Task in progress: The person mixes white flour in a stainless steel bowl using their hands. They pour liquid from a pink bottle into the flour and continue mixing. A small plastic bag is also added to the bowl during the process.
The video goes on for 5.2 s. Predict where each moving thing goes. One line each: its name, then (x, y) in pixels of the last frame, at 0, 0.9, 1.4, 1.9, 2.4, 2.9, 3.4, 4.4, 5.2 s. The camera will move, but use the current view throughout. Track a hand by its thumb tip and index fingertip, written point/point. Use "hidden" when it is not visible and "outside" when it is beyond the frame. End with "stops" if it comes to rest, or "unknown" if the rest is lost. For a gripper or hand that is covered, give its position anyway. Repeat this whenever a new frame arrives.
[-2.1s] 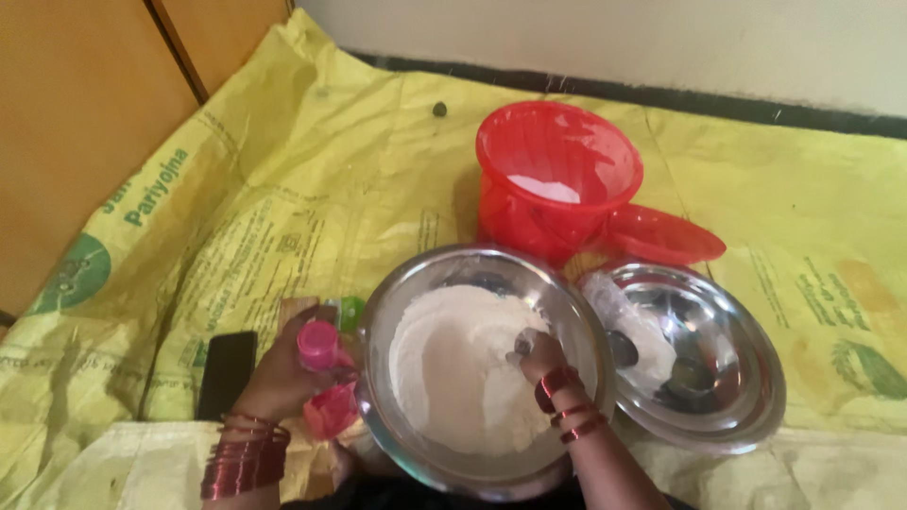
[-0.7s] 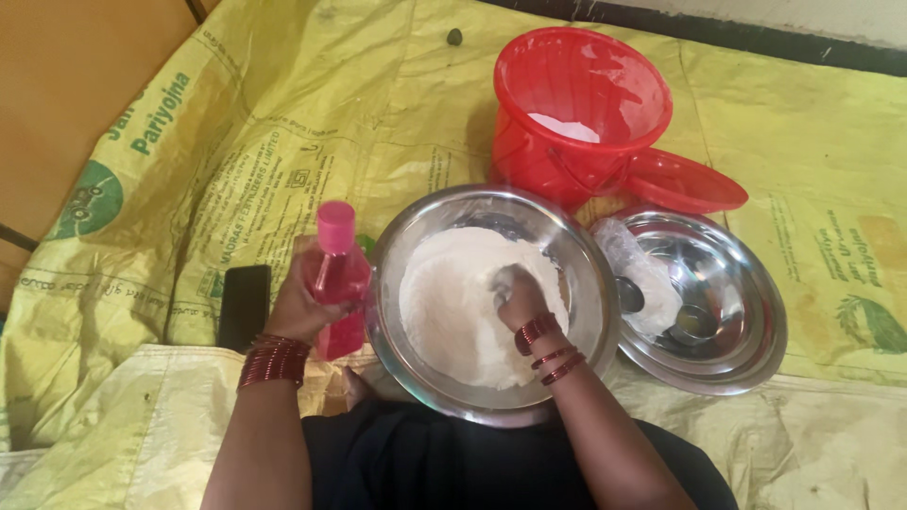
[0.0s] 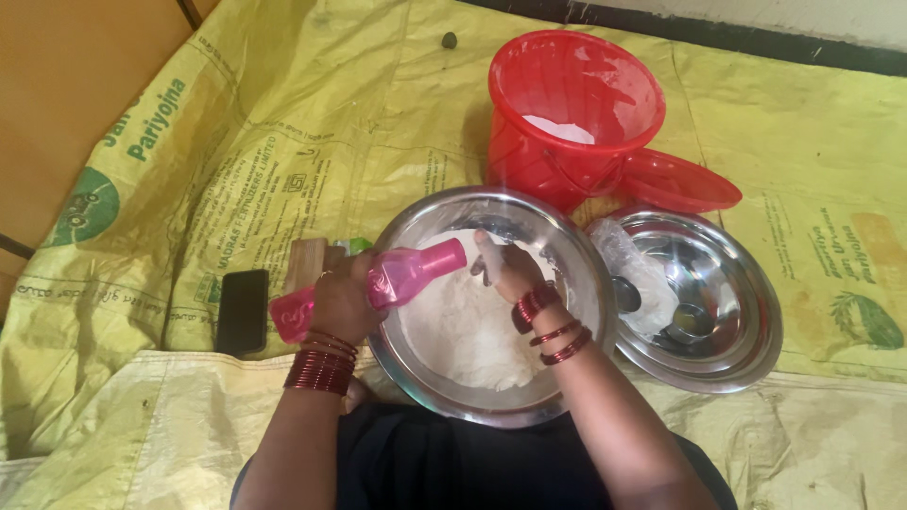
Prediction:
pink plastic bottle: (363, 288) (363, 291) (355, 288) (354, 287) (352, 281) (346, 281) (349, 277) (342, 274) (345, 267)
pink bottle cap: (445, 256) (452, 267) (447, 266) (447, 262) (561, 258) (666, 404) (668, 420) stops
left hand: (385, 312)/(373, 250) (383, 315)/(380, 254) (373, 302)/(376, 253) (367, 298)/(373, 251) (368, 295)/(368, 245) (362, 290)/(361, 246) (365, 290)/(372, 244) (360, 277)/(377, 245) (367, 274)/(385, 241)
right hand: (481, 233)/(479, 272) (457, 258)/(460, 236) (450, 260)/(451, 255) (458, 272)/(449, 243) (570, 269)/(574, 244) (658, 391)/(684, 373) (638, 344)/(628, 334) (524, 265)/(509, 264) (510, 271)/(491, 268)

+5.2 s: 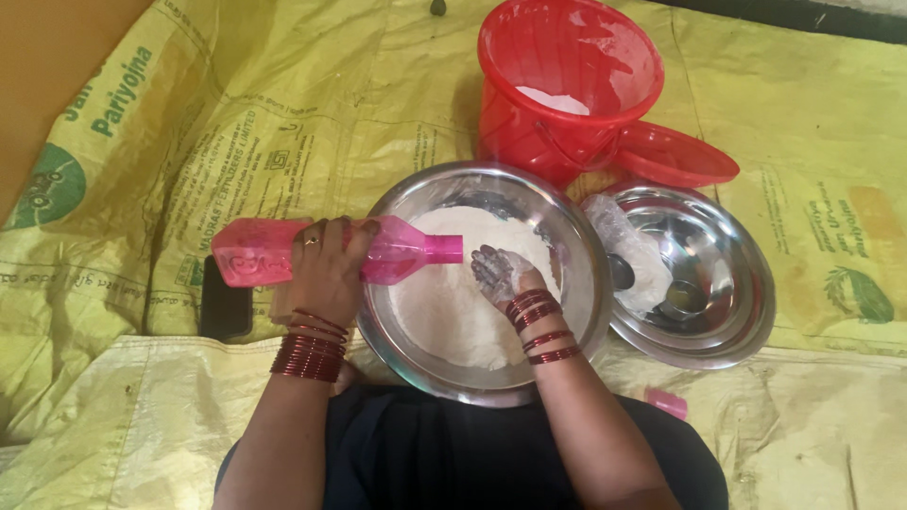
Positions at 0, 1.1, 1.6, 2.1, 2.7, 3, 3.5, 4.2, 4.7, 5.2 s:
left hand: (355, 257)/(373, 223) (360, 255)/(377, 224) (360, 254)/(377, 223) (360, 254)/(377, 224) (361, 254)/(379, 226) (360, 253)/(378, 224) (351, 253)/(366, 216) (344, 257)/(344, 209) (348, 271)/(338, 209) (340, 260)/(348, 209)
right hand: (505, 252)/(485, 249) (477, 262)/(468, 259) (477, 265)/(470, 261) (479, 265)/(470, 262) (475, 265)/(468, 263) (471, 264)/(466, 260) (464, 240)/(461, 234) (497, 289)/(504, 304) (435, 224)/(432, 231) (516, 236)/(526, 235)

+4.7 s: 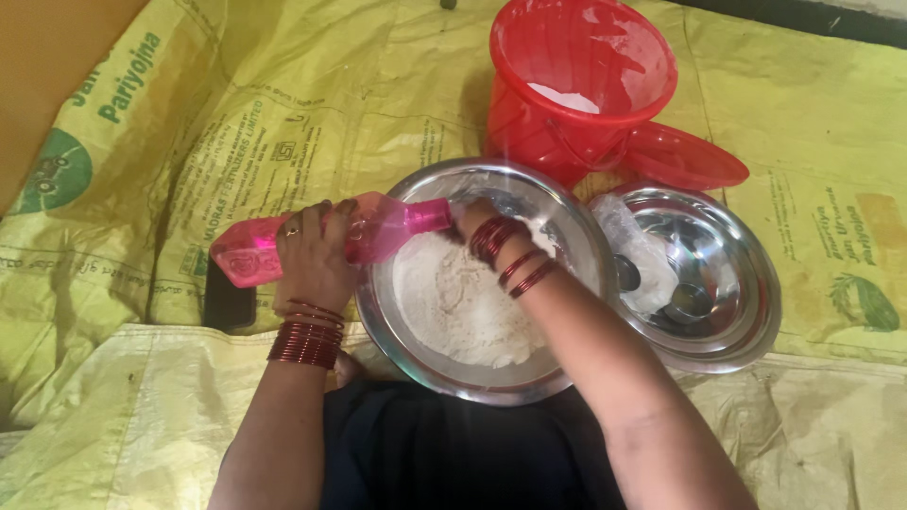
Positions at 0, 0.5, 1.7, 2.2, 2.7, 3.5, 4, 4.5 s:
pink plastic bottle: (329, 238) (331, 237) (343, 237) (344, 231) (296, 227) (315, 237) (300, 227) (296, 224)
left hand: (359, 265)/(351, 202) (351, 254)/(361, 202) (373, 243)/(392, 212) (372, 241)/(343, 193) (328, 241)/(265, 207) (335, 254)/(288, 217) (326, 241)/(272, 210) (319, 245)/(265, 206)
right hand: (445, 219)/(441, 227) (526, 234)/(536, 234) (485, 243)/(477, 240) (480, 240)/(475, 238) (492, 189)/(482, 190) (433, 268)/(432, 282) (514, 220)/(515, 239) (446, 252)/(449, 271)

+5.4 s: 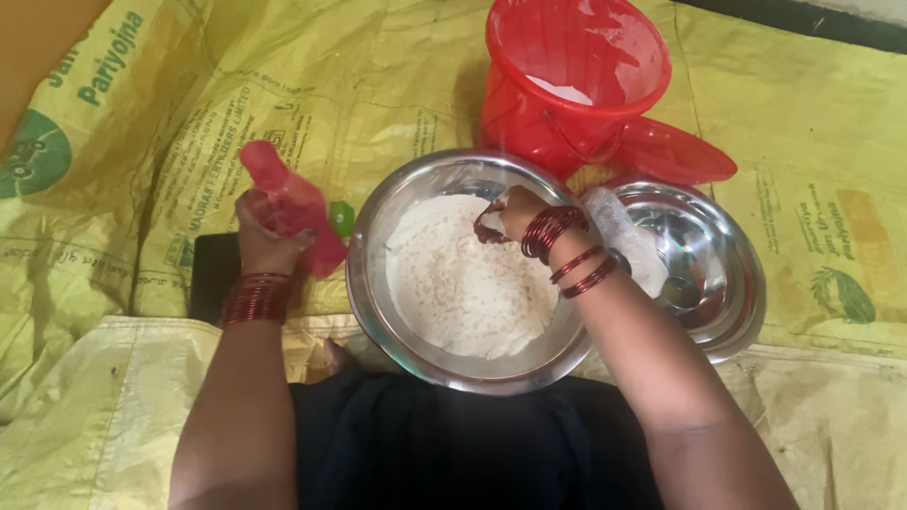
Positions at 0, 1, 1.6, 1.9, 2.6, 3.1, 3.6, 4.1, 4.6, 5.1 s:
left hand: (313, 230)/(264, 187) (316, 239)/(268, 192) (328, 236)/(266, 185) (325, 231)/(244, 176) (352, 202)/(231, 166) (543, 281)/(564, 269) (566, 316)/(572, 285) (552, 295)/(558, 288) (543, 309)/(513, 278) (322, 253)/(264, 200)
right hand: (484, 218)/(483, 226) (506, 223)/(493, 231) (504, 219)/(501, 215) (498, 261)/(487, 253) (507, 212)/(517, 201) (634, 174)/(592, 148) (560, 168)/(574, 158) (574, 189)/(567, 180) (544, 195)/(558, 185) (509, 240)/(532, 226)

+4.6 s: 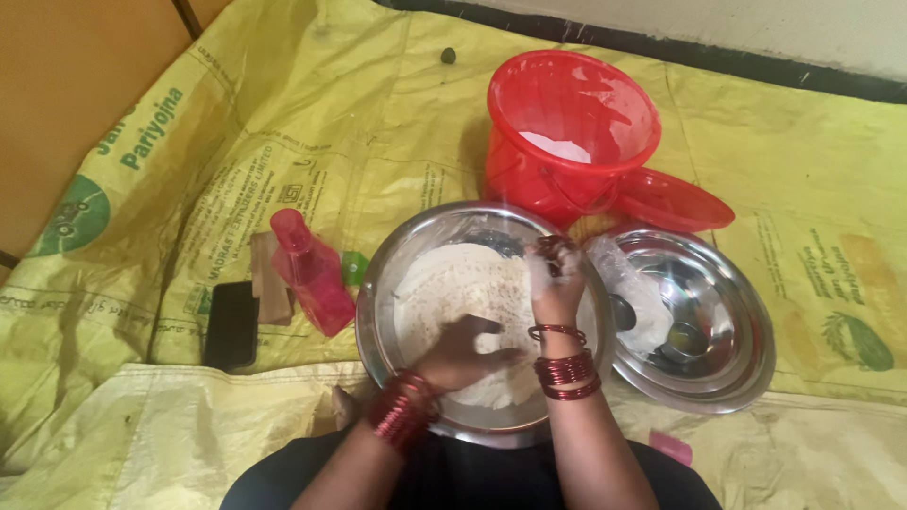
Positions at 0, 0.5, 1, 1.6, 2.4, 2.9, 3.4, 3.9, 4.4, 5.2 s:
left hand: (524, 360)/(496, 329) (302, 315)/(250, 267) (184, 352)/(100, 315) (362, 318)/(350, 299) (359, 320)/(345, 294) (357, 314)/(347, 283) stops
right hand: (522, 249)/(536, 239) (494, 291)/(516, 276) (508, 283)/(528, 275) (469, 295)/(495, 294) (520, 296)/(518, 287) (398, 349)/(398, 290) (501, 354)/(498, 306) (425, 357)/(400, 333) (473, 355)/(496, 322) (469, 322)/(483, 291)

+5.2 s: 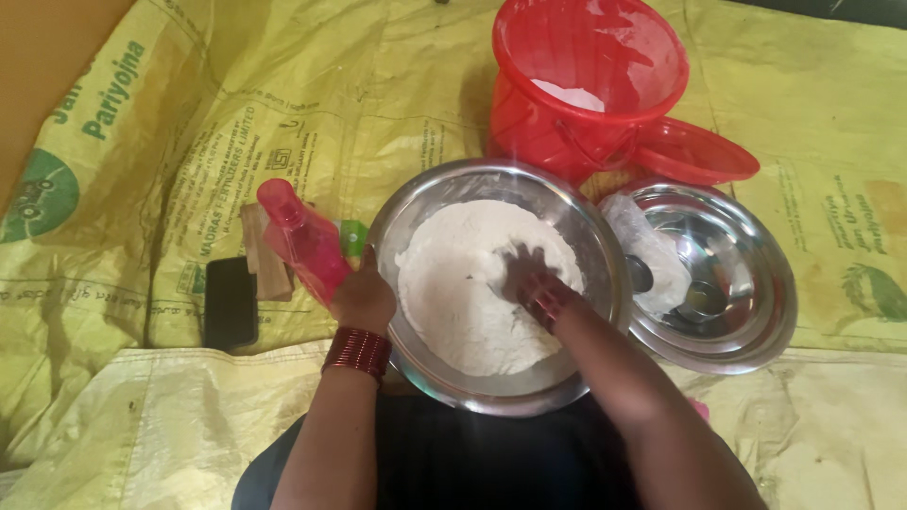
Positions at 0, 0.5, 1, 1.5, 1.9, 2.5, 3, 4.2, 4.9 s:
right hand: (489, 286)/(502, 253) (432, 341)/(423, 309) (511, 237)/(527, 227) (470, 347)/(443, 311) (528, 253)/(520, 241) (462, 346)/(452, 314) (484, 253)/(509, 237) (494, 273)/(512, 268) (459, 337)/(461, 306)

